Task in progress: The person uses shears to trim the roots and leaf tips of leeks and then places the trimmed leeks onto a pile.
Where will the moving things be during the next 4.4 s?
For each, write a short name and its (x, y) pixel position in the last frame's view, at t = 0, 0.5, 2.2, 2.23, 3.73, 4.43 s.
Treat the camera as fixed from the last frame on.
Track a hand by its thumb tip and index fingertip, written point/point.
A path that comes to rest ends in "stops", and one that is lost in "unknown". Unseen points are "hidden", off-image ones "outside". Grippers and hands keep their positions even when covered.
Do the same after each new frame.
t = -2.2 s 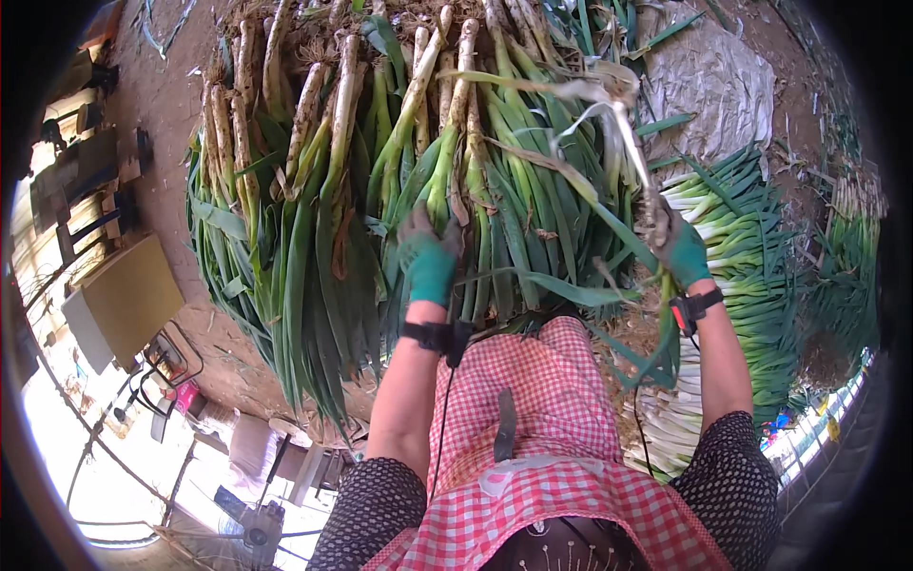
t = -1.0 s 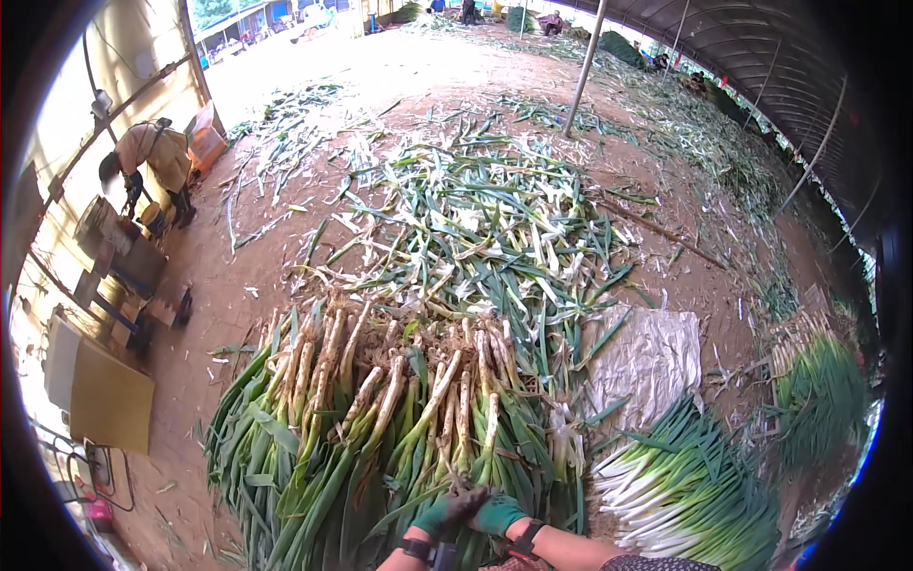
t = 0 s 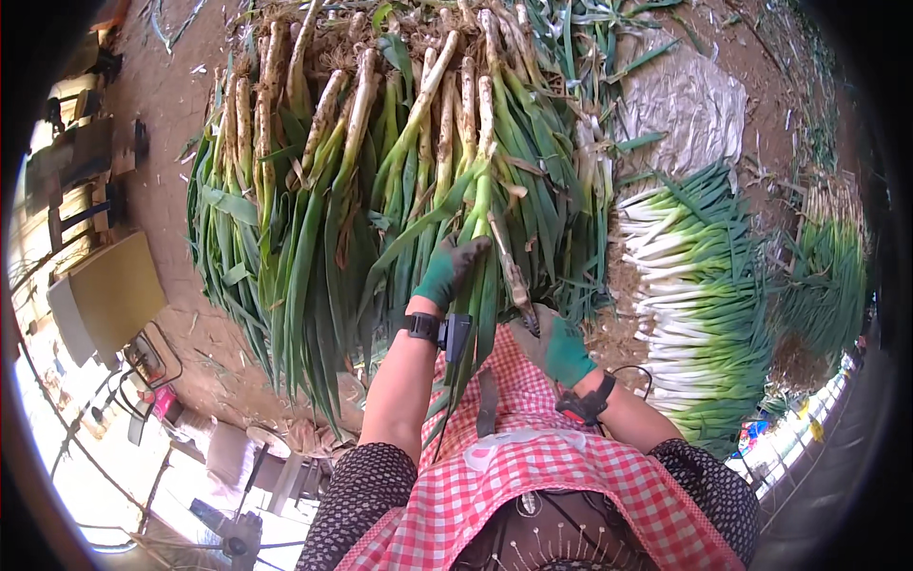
metal trimming tool: (515, 278) (513, 203) (668, 212) (673, 213) (488, 162) (494, 173)
leek: (482, 200) (493, 198) (657, 237) (662, 239) (606, 175) (606, 175)
leek: (444, 168) (444, 168) (441, 183) (440, 183) (472, 195) (469, 192)
left hand: (480, 235)/(481, 236) (476, 245)/(482, 234) (474, 222)/(452, 201) (463, 217)/(439, 196) (454, 220)/(456, 227) (444, 236)/(440, 227)
right hand: (509, 319)/(523, 303) (499, 228)/(520, 229) (637, 221)/(645, 214) (650, 222)/(657, 215) (481, 186)/(501, 192) (490, 204)/(509, 202)

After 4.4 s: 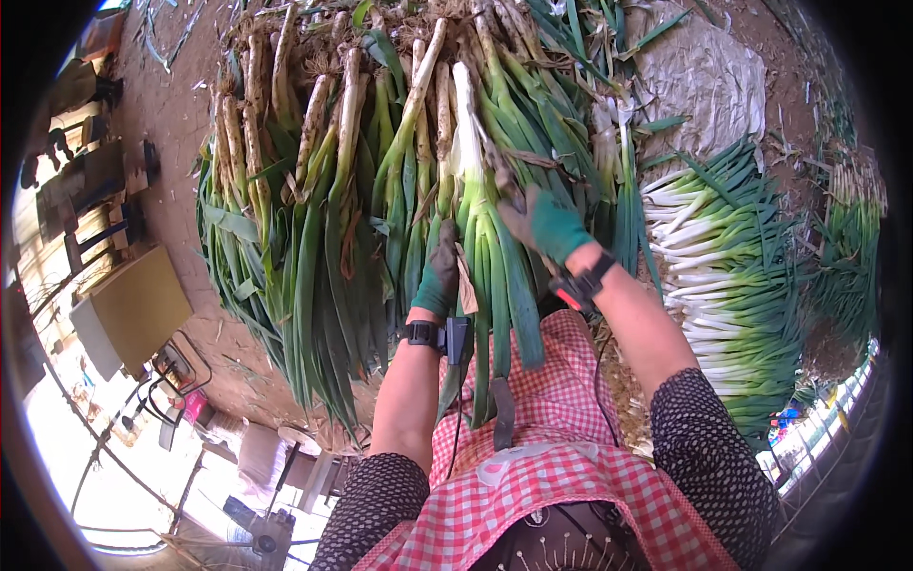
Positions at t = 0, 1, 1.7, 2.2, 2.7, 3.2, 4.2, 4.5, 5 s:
metal trimming tool: (501, 171) (632, 207) (559, 225) (519, 261) (504, 165) (537, 157) (531, 252) (492, 266) (519, 263)
leek: (476, 193) (640, 252) (659, 203) hidden hidden hidden hidden hidden hidden
leek: (398, 143) (401, 152) (441, 164) (482, 183) (482, 189) (506, 197) (630, 205) (630, 205) hidden
leek: hidden hidden hidden (448, 168) (448, 168) (448, 168) (468, 183) (462, 179) (488, 188)
left hand: (453, 242)/(450, 231) (412, 187)/(378, 164) (430, 187)/(421, 179) (474, 192)/(473, 196) (477, 202)/(478, 214) (500, 214)/(501, 219) (459, 211)/(451, 207) (444, 189)/(451, 201) (478, 207)/(478, 209)
right hand: (497, 206)/(520, 202) (631, 237)/(649, 219) (557, 262)/(573, 251) (514, 304)/(537, 301) (492, 184)/(516, 189) (519, 184)/(542, 192) (528, 283)/(541, 282) (493, 302)/(520, 298) (508, 313)/(523, 297)

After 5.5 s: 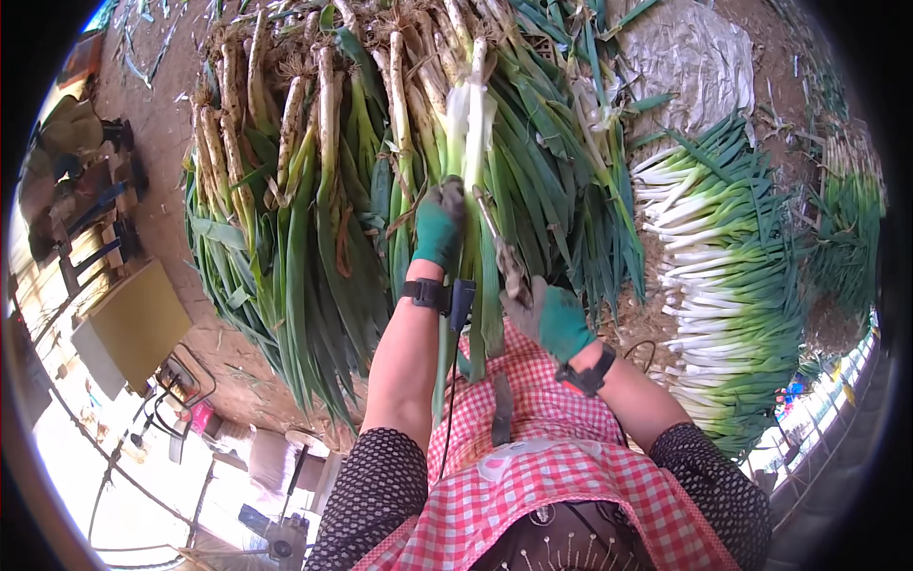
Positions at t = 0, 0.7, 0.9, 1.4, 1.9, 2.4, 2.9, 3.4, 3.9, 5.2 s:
metal trimming tool: (505, 257) (509, 153) (510, 129) (528, 128) (639, 179) (477, 247) (456, 176) (456, 164) (464, 138) (463, 233)
leek: (472, 178) (489, 187) (485, 186) (535, 199) (627, 223) (612, 167) (612, 167) hidden hidden hidden
leek: (402, 157) (402, 157) (402, 157) (402, 157) (430, 164) (417, 160) (418, 172) (437, 198) (455, 198) (605, 171)
left hand: (450, 176)/(455, 188) (466, 184)/(472, 202) (458, 186)/(470, 201) (517, 216)/(513, 206) (431, 208)/(405, 200) (417, 197)/(403, 179) (430, 204)/(404, 197) (447, 232)/(451, 232) (457, 231)/(463, 233) (399, 208)/(395, 178)
right hand: (501, 293)/(526, 292) (498, 169)/(525, 180) (500, 145)/(524, 160) (512, 164)/(513, 151) (631, 201)/(639, 190) (474, 280)/(501, 277) (444, 201)/(473, 213) (447, 181)/(470, 191) (452, 166)/(483, 170) (464, 271)/(489, 264)

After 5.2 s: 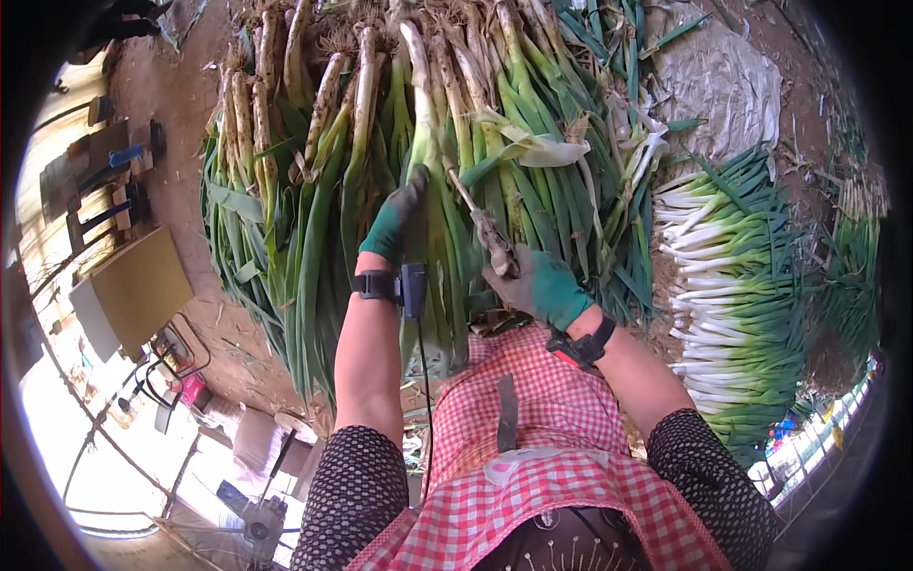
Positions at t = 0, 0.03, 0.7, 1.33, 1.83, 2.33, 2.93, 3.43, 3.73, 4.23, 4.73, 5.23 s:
metal trimming tool: (488, 233) (487, 230) (466, 146) (475, 139) (694, 220) (630, 215) (587, 228) (571, 219) (589, 222) (586, 236) (570, 230) (550, 251)
leek: (425, 150) (431, 152) (469, 201) (491, 215) (687, 252) hidden hidden hidden hidden hidden hidden hidden
leek: hidden hidden hidden hidden hidden hidden (499, 135) (498, 137) (494, 146) (490, 152) (521, 160) (492, 160)
left hand: (423, 201)/(422, 170) (427, 200)/(426, 169) (461, 223)/(449, 192) (502, 246)/(497, 223) (471, 203)/(453, 197) (489, 196)/(456, 183) (488, 184)/(471, 188) (493, 176)/(460, 166) (514, 177)/(477, 158) (507, 170)/(481, 158) (525, 183)/(517, 174) (480, 173)/(490, 185)
right hand: (486, 270)/(511, 267) (484, 265)/(510, 263) (460, 174)/(485, 183) (473, 164)/(486, 156) (666, 239)/(676, 206) (614, 240)/(628, 228) (571, 262)/(596, 245) (555, 247)/(575, 233) (565, 250)/(586, 240) (579, 262)/(597, 257) (560, 260)/(580, 259) (548, 267)/(568, 278)

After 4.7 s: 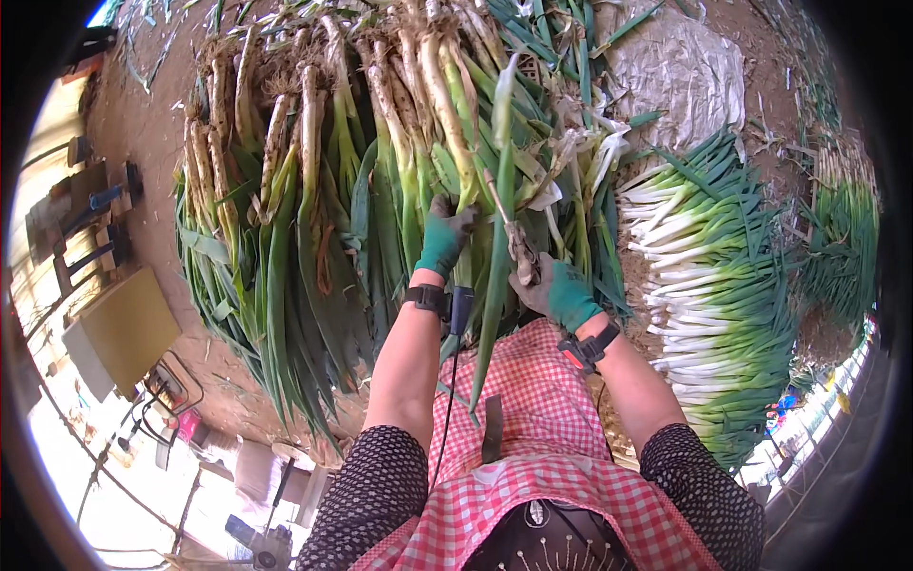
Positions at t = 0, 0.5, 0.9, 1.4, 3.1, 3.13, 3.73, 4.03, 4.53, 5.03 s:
metal trimming tool: (518, 243) (501, 266) (490, 199) (497, 240) (505, 168) (531, 169) (512, 234) (496, 260) (488, 228) (463, 262)
leek: (465, 178) (442, 181) (471, 194) (460, 195) (529, 225) (546, 229) (575, 190) stops
leek: hidden hidden hidden hidden (406, 176) (406, 176) (411, 171) (403, 175) (419, 190) (376, 187)
left hand: (469, 201)/(462, 193) (430, 195)/(442, 205) (491, 234)/(489, 226) (462, 220)/(470, 222) (508, 274)/(504, 256) (511, 270)/(505, 253) (439, 201)/(413, 199) (406, 214)/(396, 205) (431, 227)/(417, 224) (359, 203)/(383, 216)
right hand: (509, 274)/(531, 270) (499, 282)/(523, 290) (490, 221)/(511, 225) (497, 258)/(521, 261) (487, 196)/(497, 182) (510, 198)/(518, 182) (511, 263)/(528, 250) (491, 284)/(508, 270) (480, 263)/(502, 253) (461, 294)/(482, 281)

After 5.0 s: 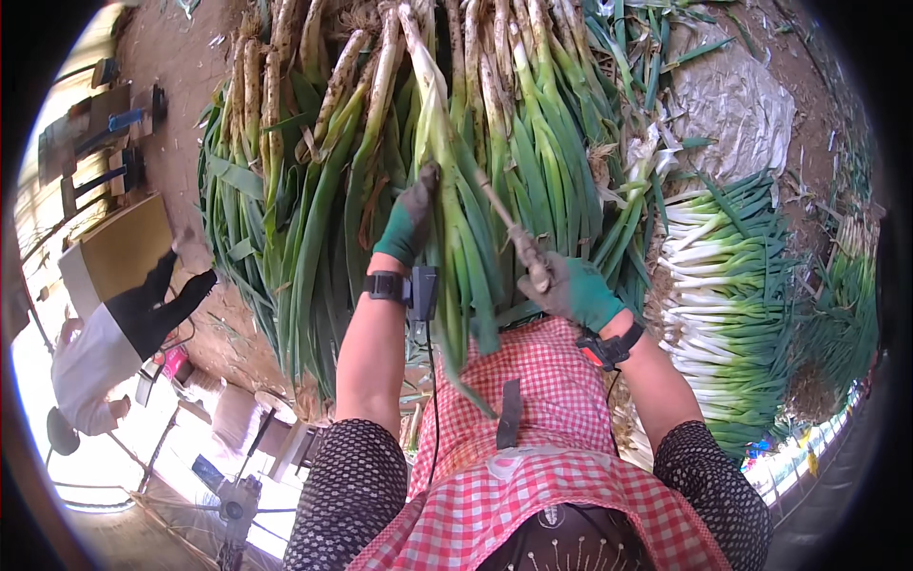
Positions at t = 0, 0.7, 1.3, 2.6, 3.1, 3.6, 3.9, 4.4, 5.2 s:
metal trimming tool: (524, 246) (490, 218) (466, 142) (530, 262) (487, 165) (466, 117) (497, 151) (729, 237) (537, 217)
leek: (444, 150) (453, 168) (455, 192) (645, 163) stops
leek: hidden hidden hidden (467, 156) (472, 177) (483, 191) (485, 190) (702, 228) (632, 171)
left hand: (425, 162)/(441, 181) (422, 175)/(453, 184) (411, 193)/(459, 207) (479, 208)/(473, 183) (454, 175)/(467, 199) (458, 191)/(474, 219) (459, 184)/(478, 210) (561, 186)/(558, 175) (476, 174)/(481, 176)
right hand: (518, 278)/(537, 268) (489, 236)/(511, 243) (466, 170)/(474, 169) (525, 293)/(549, 289) (482, 187)/(510, 197) (463, 136)/(488, 148) (486, 177)/(504, 175) (696, 232)/(693, 217) (527, 256)/(550, 255)

